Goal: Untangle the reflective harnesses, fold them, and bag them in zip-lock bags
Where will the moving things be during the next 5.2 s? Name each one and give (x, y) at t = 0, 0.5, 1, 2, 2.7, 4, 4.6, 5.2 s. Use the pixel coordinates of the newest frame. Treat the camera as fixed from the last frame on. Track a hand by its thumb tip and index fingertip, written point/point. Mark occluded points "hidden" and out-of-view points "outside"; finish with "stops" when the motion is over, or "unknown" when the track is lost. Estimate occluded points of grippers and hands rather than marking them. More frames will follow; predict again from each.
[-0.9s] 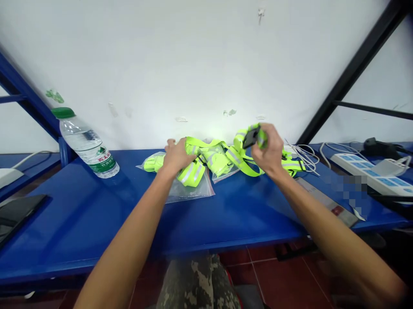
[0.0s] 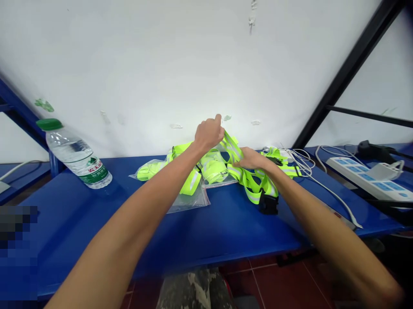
neon yellow reflective harness: (232, 163) (239, 136) (225, 136) (217, 128) (207, 145) (203, 147) (205, 158) (210, 158)
left hand: (219, 129)/(219, 123) (211, 108)/(212, 114) (199, 121)/(202, 109) (169, 79)/(163, 76) unknown
right hand: (233, 163)/(233, 157) (247, 91)/(251, 99) (255, 127)/(260, 120) (250, 121)/(249, 132) (234, 124)/(239, 133) (236, 132)/(237, 136) (226, 151)/(227, 151) (229, 153)/(231, 151)

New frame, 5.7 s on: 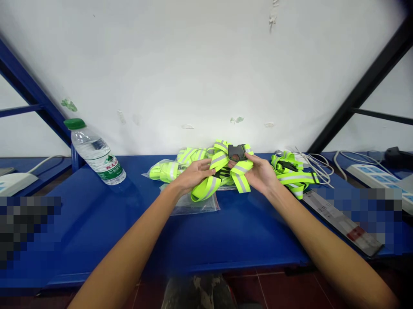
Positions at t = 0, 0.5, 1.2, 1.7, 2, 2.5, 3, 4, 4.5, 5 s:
neon yellow reflective harness: (221, 167) (221, 169) (220, 165) (220, 164) (220, 165) (221, 165) (219, 166) (217, 170) (215, 171) (239, 107)
left hand: (219, 171)/(218, 162) (220, 181)/(221, 169) (218, 160)/(206, 154) (216, 161)/(203, 152) (217, 161)/(204, 153) (219, 161)/(206, 149) (199, 155)/(198, 147) (196, 154)/(193, 155) (188, 140)/(186, 142) (172, 86)/(169, 91)
right hand: (243, 154)/(239, 152) (242, 152)/(237, 148) (238, 157)/(243, 162) (236, 159)/(242, 162) (232, 163)/(238, 163) (232, 162)/(232, 160) (248, 152)/(248, 154) (224, 182)/(225, 172) (233, 185)/(239, 175) (296, 107)/(298, 86)

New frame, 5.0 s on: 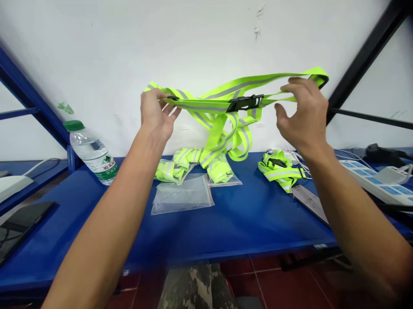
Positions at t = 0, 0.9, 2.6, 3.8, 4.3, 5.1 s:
neon yellow reflective harness: (229, 107) (222, 167) (230, 66) (199, 177) (198, 180) (196, 180)
left hand: (167, 89)/(165, 94) (184, 152)/(181, 151) (173, 77)/(177, 77) (239, 215)/(228, 194) (228, 202)/(229, 193) (218, 186)/(216, 199)
right hand: (279, 107)/(280, 88) (264, 152)/(266, 155) (302, 70)/(283, 83) (235, 209)/(220, 197) (245, 212)/(237, 190) (219, 191)/(219, 185)

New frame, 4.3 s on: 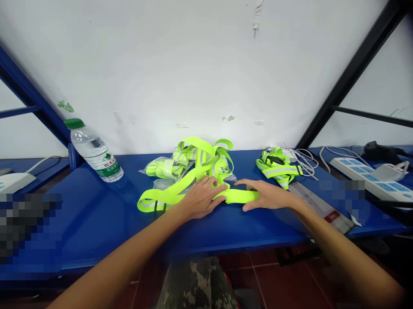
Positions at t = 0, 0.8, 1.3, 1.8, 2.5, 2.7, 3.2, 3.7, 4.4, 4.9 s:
neon yellow reflective harness: (197, 178) (195, 177) (194, 178) (193, 180) (197, 183) (201, 178) (205, 179) (205, 175) (207, 179) (209, 176)
left hand: (226, 198)/(226, 190) (216, 183)/(213, 196) (206, 194)/(203, 192) (176, 196)/(170, 181) (181, 178)/(184, 171) (218, 190)/(220, 187) (222, 202)/(219, 197) (214, 210)/(210, 193) (214, 187)/(212, 198) (209, 188)/(213, 182)
right hand: (242, 208)/(234, 187) (217, 188)/(217, 182) (215, 202)/(208, 200) (210, 209)/(204, 205) (210, 211)/(206, 206) (217, 210)/(211, 206) (221, 213)/(216, 198) (218, 204)/(214, 196) (218, 195)/(218, 198) (220, 209)/(214, 198)

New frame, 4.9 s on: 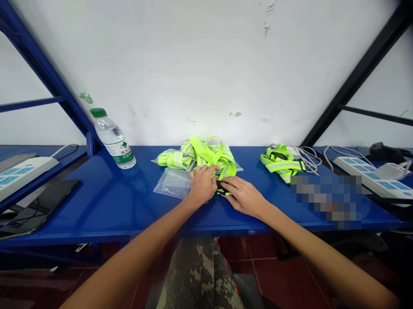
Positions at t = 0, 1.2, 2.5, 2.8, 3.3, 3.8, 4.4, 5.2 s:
neon yellow reflective harness: (215, 167) (222, 167) (220, 167) (218, 167) (221, 177) (224, 183) (223, 176) (224, 176)
left hand: (215, 177)/(218, 172) (226, 174)/(223, 173) (223, 191)/(218, 180) (223, 180)/(220, 175) (223, 171)/(218, 174) (224, 173)/(220, 177) (227, 170)/(222, 174) (221, 161)/(220, 157)
right hand: (224, 195)/(219, 186) (227, 176)/(227, 180) (222, 186)/(220, 181) (223, 179)/(221, 178) (226, 169)/(228, 176) (225, 197)/(225, 179) (226, 183)/(227, 182) (228, 170)/(231, 173)

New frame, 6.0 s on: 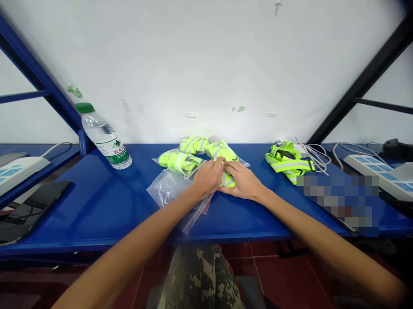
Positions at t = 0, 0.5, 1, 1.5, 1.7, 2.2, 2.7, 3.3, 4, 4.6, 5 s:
neon yellow reflective harness: (224, 177) (220, 178) (223, 169) (242, 162) (248, 158) (247, 159) (244, 165) (237, 172) (241, 169) stops
clear zip-lock bag: (178, 197) (178, 197) (181, 202) (209, 177) (221, 166) (208, 147) (206, 147) (211, 135) (203, 142) (228, 137) (228, 142)
left hand: (222, 165)/(224, 160) (218, 168)/(214, 170) (214, 198)/(209, 199) (224, 154)/(223, 157) (235, 143)/(233, 144) (220, 151)/(225, 145) (225, 162)/(223, 161) (221, 146)/(221, 149) (225, 154)/(226, 155) (239, 162)/(241, 163) (256, 192)/(252, 159)
right hand: (219, 188)/(220, 171) (216, 187)/(217, 170) (222, 181)/(225, 164) (236, 162)/(238, 152) (243, 156)/(242, 149) (244, 156)/(241, 155) (243, 158)/(238, 165) (233, 169)/(232, 174) (237, 162)/(234, 168) (240, 160)/(237, 159) (243, 158)/(240, 157)

